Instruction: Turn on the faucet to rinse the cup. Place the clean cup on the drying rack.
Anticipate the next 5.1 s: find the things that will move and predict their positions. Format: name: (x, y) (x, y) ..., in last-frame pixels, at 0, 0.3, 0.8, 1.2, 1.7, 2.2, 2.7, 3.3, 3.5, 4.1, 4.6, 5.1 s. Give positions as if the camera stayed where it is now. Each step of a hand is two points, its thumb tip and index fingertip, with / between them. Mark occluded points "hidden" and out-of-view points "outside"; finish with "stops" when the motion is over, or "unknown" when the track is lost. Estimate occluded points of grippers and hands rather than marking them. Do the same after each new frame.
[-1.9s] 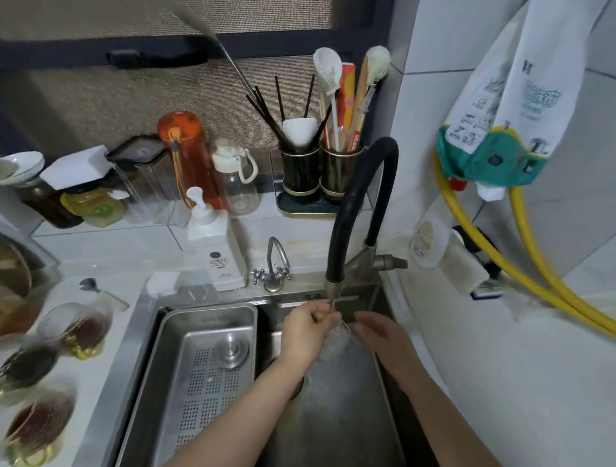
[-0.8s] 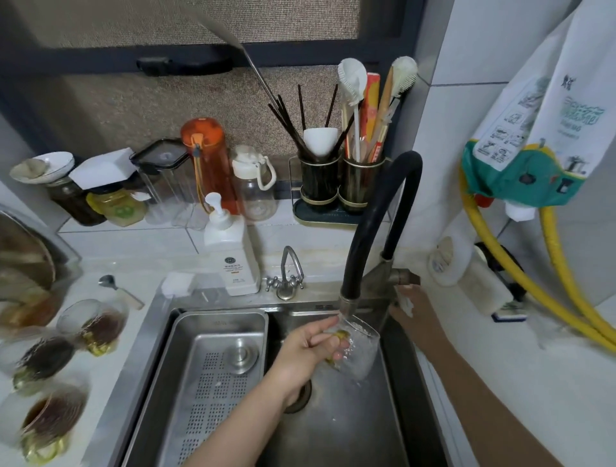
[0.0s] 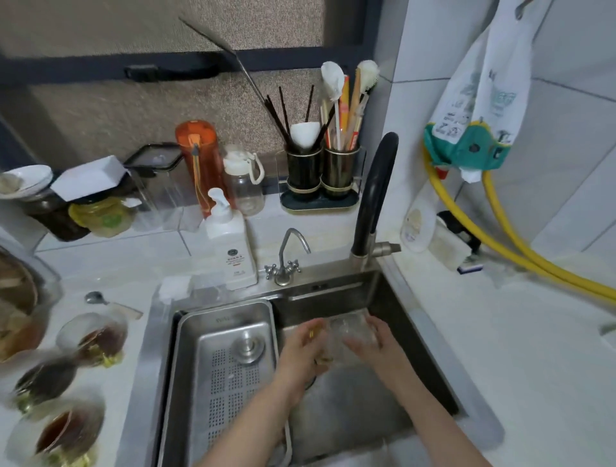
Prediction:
textured glass cup with yellow handle: (347, 339) (339, 353) (342, 359) (367, 365) (366, 385) (238, 432) hidden outside outside outside outside outside
left hand: (326, 332)/(330, 320) (331, 344)/(328, 328) (323, 330)/(327, 329) (340, 340)/(344, 343) (350, 378)/(338, 365) (244, 408)/(212, 377) outside outside outside outside outside outside
right hand: (342, 337)/(357, 319) (335, 355)/(356, 322) (345, 344)/(358, 324) (365, 345)/(375, 341) (356, 379)/(369, 353) (258, 405)/(269, 355) outside outside outside outside outside outside

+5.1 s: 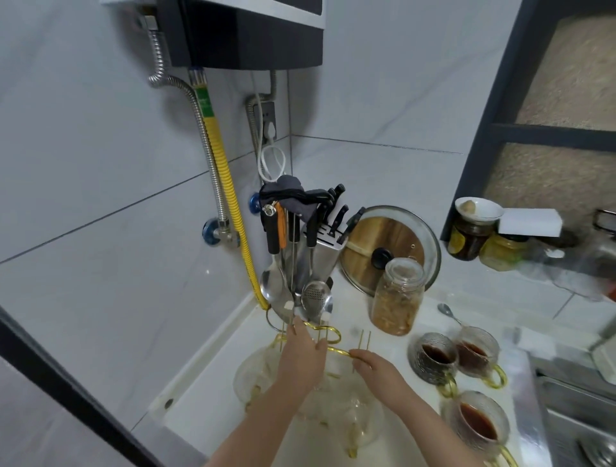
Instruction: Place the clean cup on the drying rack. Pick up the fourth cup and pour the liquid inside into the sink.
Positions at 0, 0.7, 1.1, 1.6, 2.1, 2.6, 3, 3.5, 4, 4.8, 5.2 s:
textured glass cup with yellow handle: (475, 424) (475, 424) (475, 424) (475, 424) (475, 424) (475, 424) (475, 424) (475, 424) (475, 423) outside outside
gold wire cup drying rack: (316, 371) (349, 412) (331, 409) (318, 399) (328, 391) (340, 388) (345, 387) (308, 372) stops
left hand: (324, 334)/(294, 308) (360, 364)/(343, 317) (337, 367)/(330, 313) (306, 367)/(312, 355) (307, 347)/(312, 343) (323, 338)/(328, 330) (329, 340)/(331, 324) (442, 404)/(438, 366) (497, 450)/(476, 406) outside/(561, 450) outside
right hand: (356, 358)/(347, 350) (371, 410)/(353, 388) (356, 355)/(348, 334) (326, 347)/(320, 339) (337, 349)/(328, 344) (354, 350)/(347, 343) (365, 368)/(361, 349) (485, 447)/(474, 424) (516, 458)/(515, 422) outside/(598, 457) outside

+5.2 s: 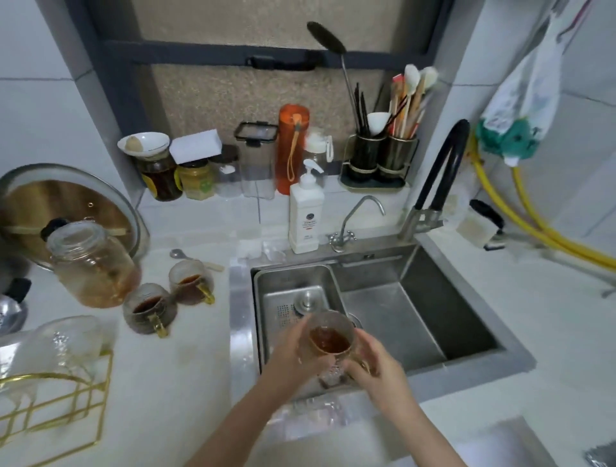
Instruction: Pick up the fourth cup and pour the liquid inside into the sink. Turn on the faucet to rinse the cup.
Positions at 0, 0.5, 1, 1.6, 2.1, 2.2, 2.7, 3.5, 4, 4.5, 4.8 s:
textured glass cup with yellow handle: (328, 343) (428, 320) (426, 300) (425, 277) (433, 267) (433, 270) (430, 286) (429, 250) (423, 251) (428, 255) (425, 250)
metal faucet handle: (432, 224) (432, 224) (432, 224) (432, 224) (432, 224) (432, 224) (432, 224) (432, 222) (432, 222) (443, 217) (443, 217)
left hand: (343, 363)/(330, 321) (440, 335)/(428, 307) (402, 320)/(382, 305) (396, 309)/(381, 295) (411, 302)/(397, 289) (412, 304)/(397, 290) (442, 299)/(404, 268) (452, 254)/(410, 223) (448, 255)/(404, 226) (454, 257)/(413, 230) (443, 253)/(418, 226)
right hand: (342, 367)/(349, 333) (451, 331)/(453, 328) (432, 310)/(435, 306) (435, 293)/(437, 290) (455, 291)/(442, 282) (458, 296)/(442, 284) (452, 283)/(449, 281) (435, 224)/(434, 230) (439, 227)/(432, 231) (446, 254)/(444, 251) (445, 258)/(444, 257)

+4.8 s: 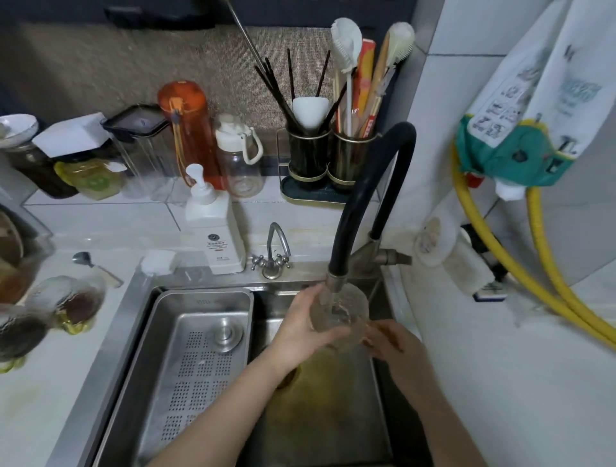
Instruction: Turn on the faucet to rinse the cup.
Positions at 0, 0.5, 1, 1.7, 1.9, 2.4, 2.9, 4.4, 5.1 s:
textured glass cup with yellow handle: (340, 315) (333, 325) (310, 327) (313, 339) (327, 335) (320, 344) (303, 346) (308, 334) (318, 335)
left hand: (353, 330)/(331, 279) (339, 341)/(323, 298) (315, 338)/(297, 302) (317, 344)/(298, 311) (333, 342)/(315, 309) (324, 333)/(307, 313) (298, 324)/(290, 325) (314, 345)/(294, 301) (325, 335)/(311, 297)
right hand: (367, 332)/(363, 332) (357, 344)/(354, 339) (340, 341)/(336, 335) (341, 349)/(337, 346) (354, 346)/(351, 344) (348, 343)/(344, 345) (327, 323)/(327, 331) (339, 353)/(332, 347) (352, 349)/(342, 344)

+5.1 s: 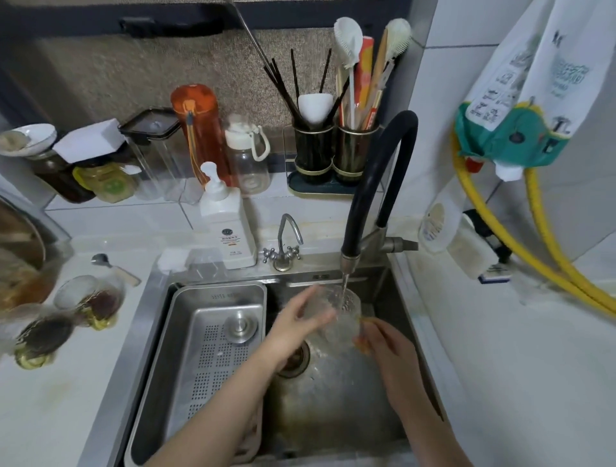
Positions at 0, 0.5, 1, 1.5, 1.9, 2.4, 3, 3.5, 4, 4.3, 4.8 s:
textured glass cup with yellow handle: (334, 316) (355, 318) (340, 306) (347, 296) (323, 297) (348, 324) (324, 311) (339, 298) (358, 300) (350, 301) (331, 331)
left hand: (341, 314)/(325, 282) (364, 308)/(349, 280) (351, 304)/(333, 272) (363, 294)/(350, 274) (328, 304)/(309, 279) (352, 332)/(339, 299) (337, 300)/(318, 287) (349, 294)/(336, 274) (371, 289)/(351, 276) (358, 292)/(345, 270) (327, 318)/(318, 310)
right hand: (366, 327)/(357, 324) (390, 327)/(379, 324) (366, 315)/(356, 318) (371, 307)/(361, 311) (352, 296)/(346, 295) (379, 332)/(372, 325) (317, 335)/(323, 287) (351, 288)/(342, 280) (390, 268)/(398, 250) (385, 270)/(387, 257) (341, 332)/(347, 306)

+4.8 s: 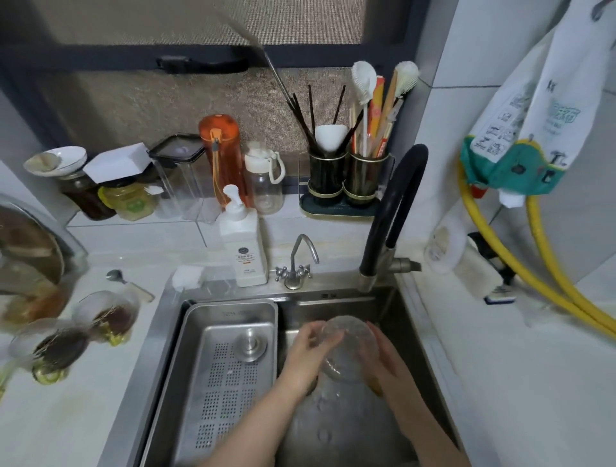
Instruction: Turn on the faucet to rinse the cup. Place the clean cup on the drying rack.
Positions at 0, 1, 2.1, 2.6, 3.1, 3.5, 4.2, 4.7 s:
textured glass cup with yellow handle: (347, 349) (326, 384) outside outside outside outside outside outside
left hand: (343, 336)/(334, 327) (317, 386)/(299, 358) outside outside outside outside outside outside
right hand: (357, 349)/(362, 324) (329, 399)/(345, 366) outside outside outside outside outside outside

